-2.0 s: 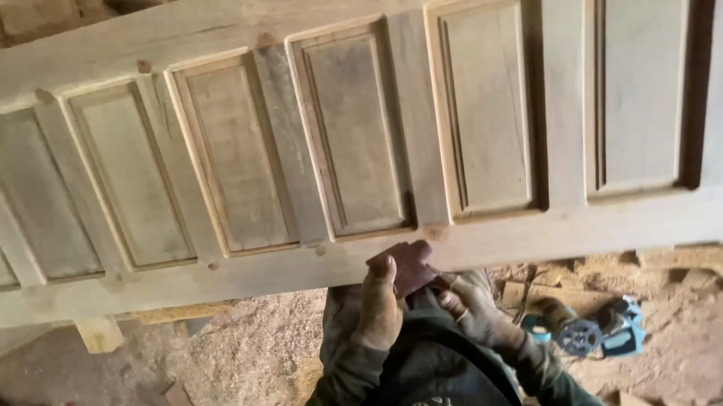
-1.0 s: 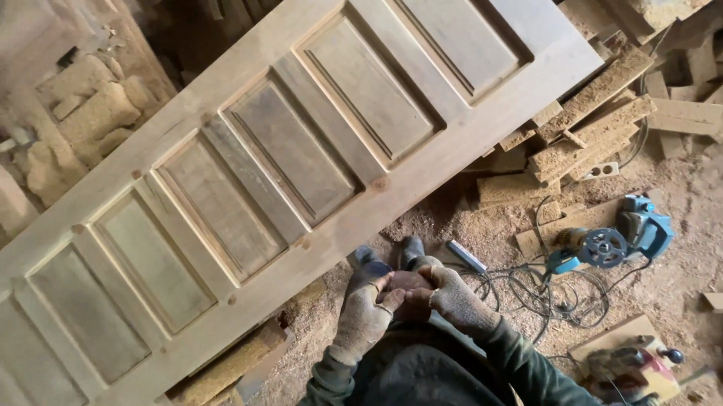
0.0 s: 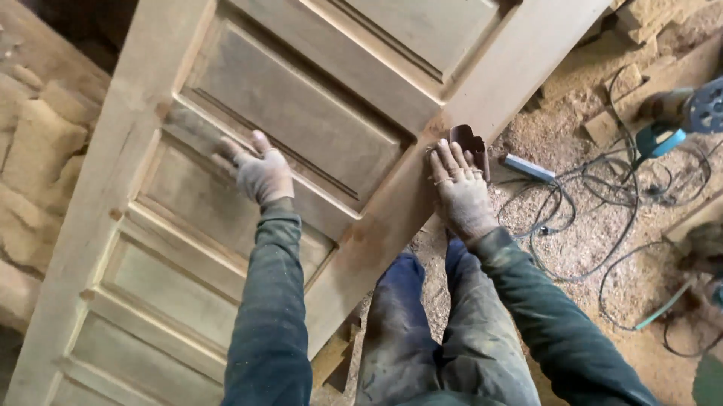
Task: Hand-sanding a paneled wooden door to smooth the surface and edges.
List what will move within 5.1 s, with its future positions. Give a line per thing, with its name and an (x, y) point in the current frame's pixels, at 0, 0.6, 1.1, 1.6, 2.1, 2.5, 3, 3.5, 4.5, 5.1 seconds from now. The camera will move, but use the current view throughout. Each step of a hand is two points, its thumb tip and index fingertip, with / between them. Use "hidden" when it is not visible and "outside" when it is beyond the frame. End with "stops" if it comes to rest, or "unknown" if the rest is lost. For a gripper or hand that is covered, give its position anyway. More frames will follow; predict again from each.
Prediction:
dark reddish-brown sandpaper piece: (465, 155) (437, 178) (457, 136) (466, 105) (462, 96) (458, 93) (439, 138) (441, 146) (470, 94) (451, 152)
right hand: (438, 200)/(431, 155) (417, 200)/(403, 177) (428, 157)/(424, 130) (428, 120)/(431, 97) (422, 115)/(427, 90) (420, 112)/(426, 86) (404, 153)/(407, 128) (406, 163)/(408, 137) (432, 115)/(440, 88) (414, 169)/(418, 147)

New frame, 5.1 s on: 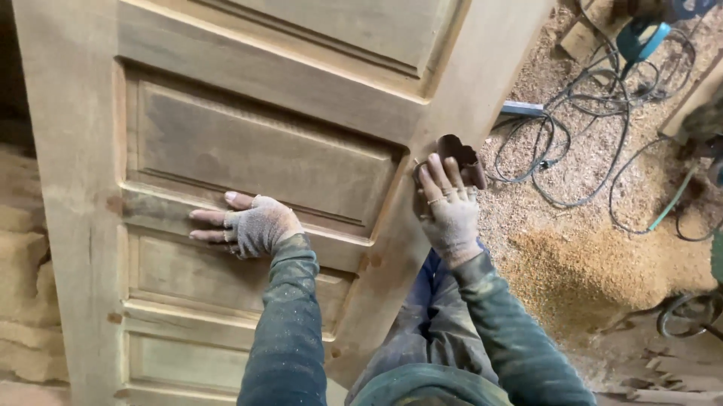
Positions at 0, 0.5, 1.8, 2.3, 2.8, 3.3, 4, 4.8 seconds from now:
dark reddish-brown sandpaper piece: (455, 164) (460, 130) (459, 91) (449, 111) (441, 153) (439, 94) (443, 81) (450, 77)
right hand: (419, 190)/(417, 168) (424, 157)/(420, 133) (417, 122)/(421, 95) (411, 143)/(408, 116) (407, 181)/(404, 159) (404, 128)/(400, 102) (412, 120)/(407, 86) (413, 136)/(411, 84)

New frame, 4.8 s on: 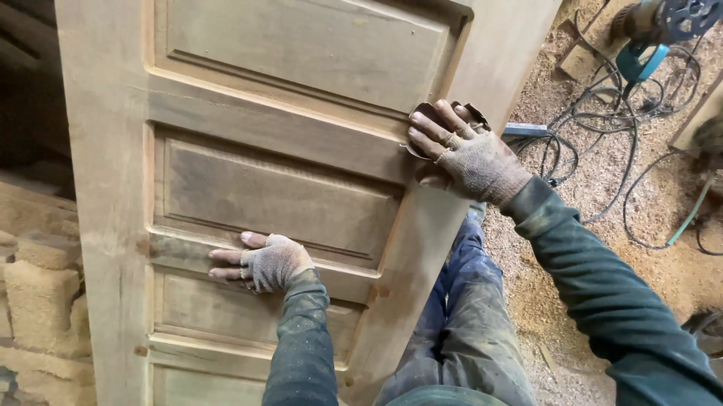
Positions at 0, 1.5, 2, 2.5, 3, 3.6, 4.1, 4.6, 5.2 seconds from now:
dark reddish-brown sandpaper piece: (446, 126) (430, 136) (395, 127) (210, 77) (414, 87) outside (289, 85) (304, 268) (206, 246)
left hand: (246, 237)/(213, 253) (249, 235)/(215, 252) (246, 237)/(210, 255) (246, 235)/(209, 256) (244, 235)/(203, 252) (238, 234)/(202, 253) (236, 238)/(195, 260) (189, 310)/(161, 333) (180, 317)/(152, 339)
right hand: (414, 179)/(410, 134) (395, 149)/(402, 130) (377, 151)/(365, 128) (206, 137)/(168, 82) (408, 128)/(390, 106) outside (302, 121)/(281, 105) (311, 295)/(288, 284) (230, 266)/(176, 268)

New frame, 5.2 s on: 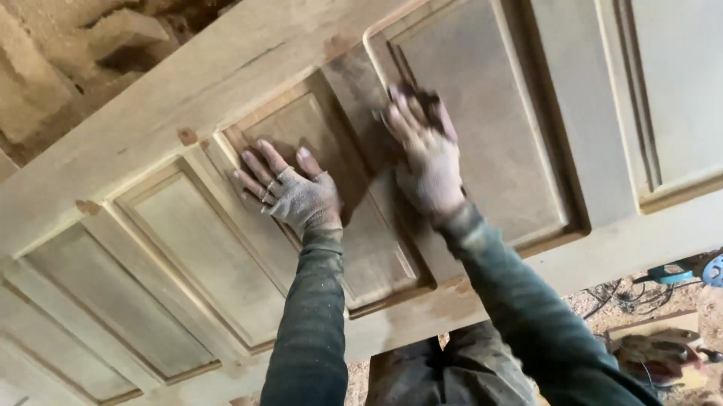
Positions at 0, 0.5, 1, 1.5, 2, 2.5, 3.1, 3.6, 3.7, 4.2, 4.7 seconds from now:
dark reddish-brown sandpaper piece: (420, 114) (411, 89) (400, 82) (442, 159) (533, 274) (512, 260) (540, 260) (572, 269) (601, 230) outside outside
left hand: (302, 149)/(260, 143) (305, 148)/(262, 139) (298, 149)/(257, 141) (308, 146)/(268, 137) (310, 150)/(275, 144) (327, 143)/(291, 133) (310, 152)/(273, 144) (307, 151)/(270, 143) (302, 150)/(264, 143) stops
right hand: (397, 151)/(382, 105) (391, 140)/(382, 85) (375, 107)/(375, 74) (408, 176)/(418, 147) (497, 272)/(523, 259) (479, 254)/(504, 243) (504, 240)/(536, 232) (519, 267)/(550, 249) (540, 233)/(567, 213) (530, 38)/outside (500, 36)/outside

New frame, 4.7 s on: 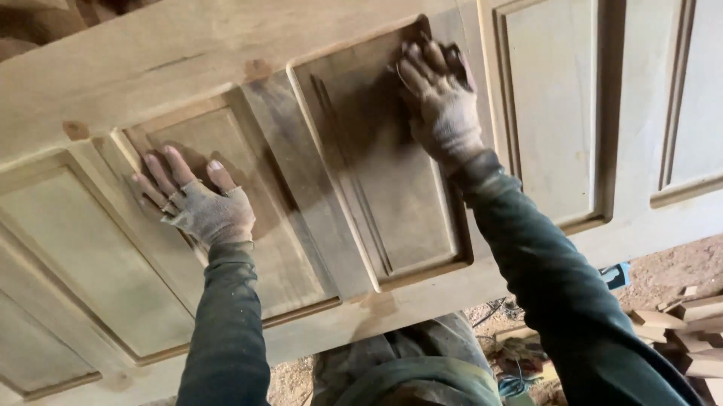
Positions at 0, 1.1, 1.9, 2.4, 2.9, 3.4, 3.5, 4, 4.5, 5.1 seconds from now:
dark reddish-brown sandpaper piece: (436, 65) (455, 161) (419, 95) (323, 23) (309, 40) (226, 30) (261, 78) (285, 121) (287, 135) (268, 73)
left hand: (209, 164)/(166, 149) (207, 160)/(162, 154) (202, 157)/(149, 145) (200, 158)/(145, 146) (198, 157)/(143, 143) (195, 157)/(145, 144) (196, 157)/(137, 143) (187, 154)/(134, 142) (194, 154)/(138, 140) (194, 152)/(137, 139)
right hand: (410, 93)/(398, 58) (436, 173)/(426, 149) (397, 120)/(387, 100) (310, 80)/(304, 66) (302, 86)/(287, 73) (220, 78)/(191, 26) (258, 130)/(224, 83) (290, 156)/(250, 123) (283, 160)/(256, 135) (266, 97)/(229, 65)

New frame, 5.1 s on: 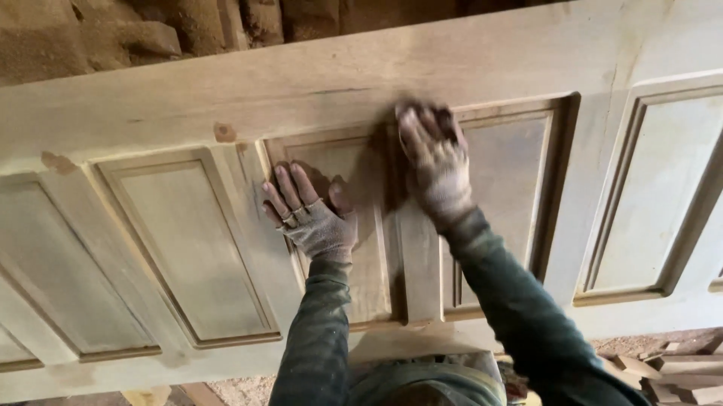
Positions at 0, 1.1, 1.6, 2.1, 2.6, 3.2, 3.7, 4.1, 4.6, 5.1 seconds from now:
dark reddish-brown sandpaper piece: (428, 127) (435, 117) (435, 172) (421, 197) (428, 270) (434, 334) (428, 313) (431, 314) (426, 329) (421, 358)
left hand: (339, 185)/(295, 167) (338, 185)/(293, 170) (341, 185)/(300, 166) (334, 186)/(296, 168) (332, 180)/(295, 170) (295, 314)/(268, 316) stops
right hand: (415, 146)/(396, 115) (423, 135)/(406, 108) (423, 194)/(407, 162) (404, 208)/(392, 193) unknown

